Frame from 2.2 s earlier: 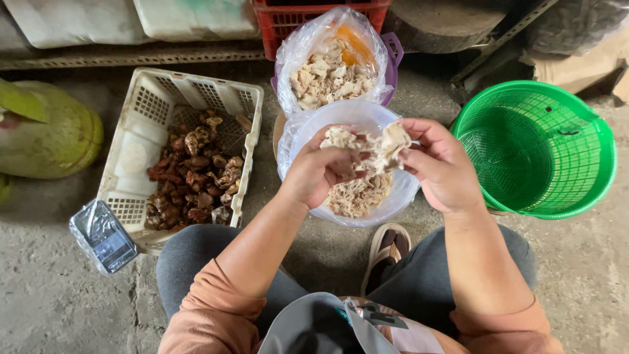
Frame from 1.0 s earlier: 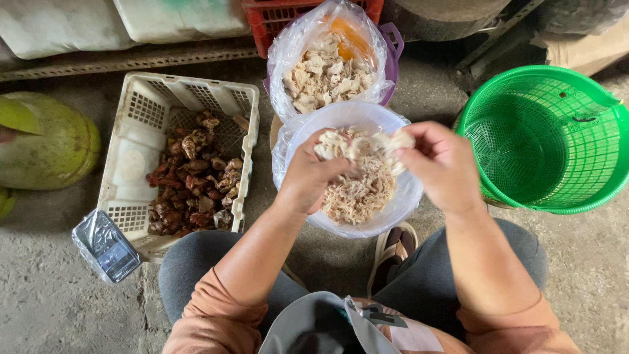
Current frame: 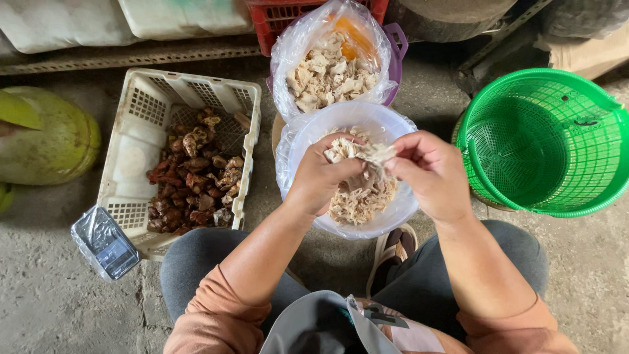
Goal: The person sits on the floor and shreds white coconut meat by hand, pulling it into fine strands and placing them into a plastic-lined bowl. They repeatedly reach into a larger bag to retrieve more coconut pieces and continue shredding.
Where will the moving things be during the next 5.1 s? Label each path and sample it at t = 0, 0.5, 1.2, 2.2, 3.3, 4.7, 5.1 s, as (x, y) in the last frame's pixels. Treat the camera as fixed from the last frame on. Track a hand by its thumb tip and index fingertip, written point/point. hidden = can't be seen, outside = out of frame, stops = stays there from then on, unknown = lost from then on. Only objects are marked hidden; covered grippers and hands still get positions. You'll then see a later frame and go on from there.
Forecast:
left hand: (359, 164)/(361, 143) (372, 170)/(360, 132) (365, 179)/(369, 150) (361, 175)/(363, 146) (366, 167)/(364, 142) (356, 155)/(346, 123) (364, 167)/(361, 131)
right hand: (393, 162)/(393, 151) (387, 163)/(387, 154) (387, 163)/(386, 156) (397, 151)/(394, 143) (393, 160)/(395, 148) (393, 145)/(404, 142) (373, 170)/(381, 152)

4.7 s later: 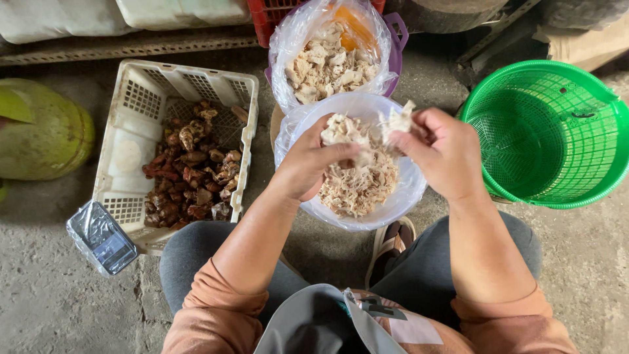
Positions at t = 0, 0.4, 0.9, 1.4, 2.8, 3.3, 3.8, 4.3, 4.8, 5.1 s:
left hand: (355, 147)/(345, 115) (364, 160)/(361, 123) (358, 151)/(357, 124) (369, 155)/(366, 129) (362, 150)/(358, 125) (359, 158)/(362, 135) (357, 146)/(353, 125) (347, 148)/(346, 120) (360, 157)/(363, 132) (349, 144)/(346, 125)
right hand: (392, 137)/(403, 134) (372, 163)/(380, 144) (393, 136)/(400, 130) (379, 157)/(384, 148) (390, 149)/(394, 138) (376, 166)/(381, 144) (397, 141)/(399, 130) (397, 126)/(412, 125) (369, 155)/(373, 130) (397, 131)/(398, 123)

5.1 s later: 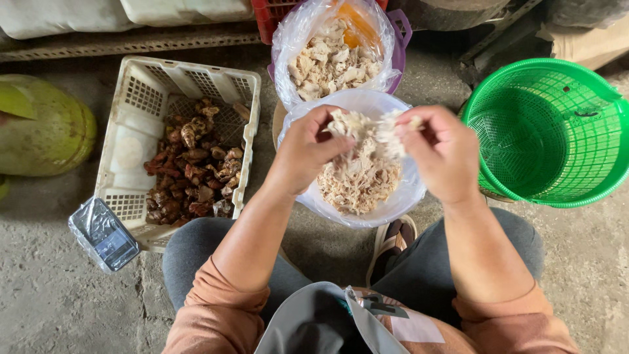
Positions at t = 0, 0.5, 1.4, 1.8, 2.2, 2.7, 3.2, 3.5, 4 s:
clump of white coconut meat: (362, 129) (368, 138) (363, 132) (360, 138) (361, 135) (366, 138) stops
left hand: (351, 142)/(349, 123) (362, 147)/(368, 135) (357, 130)/(352, 126) (355, 139)/(359, 126) (368, 146)/(374, 134) (377, 154)/(373, 128) (371, 156)/(364, 131) (371, 156)/(369, 137) (368, 153)/(368, 136)
right hand: (400, 129)/(401, 120) (370, 153)/(370, 123) (388, 145)/(386, 120) (382, 153)/(377, 136) (384, 150)/(377, 131) (389, 141)/(404, 118) (376, 163)/(380, 146) (383, 161)/(382, 148) (371, 166)/(378, 135)

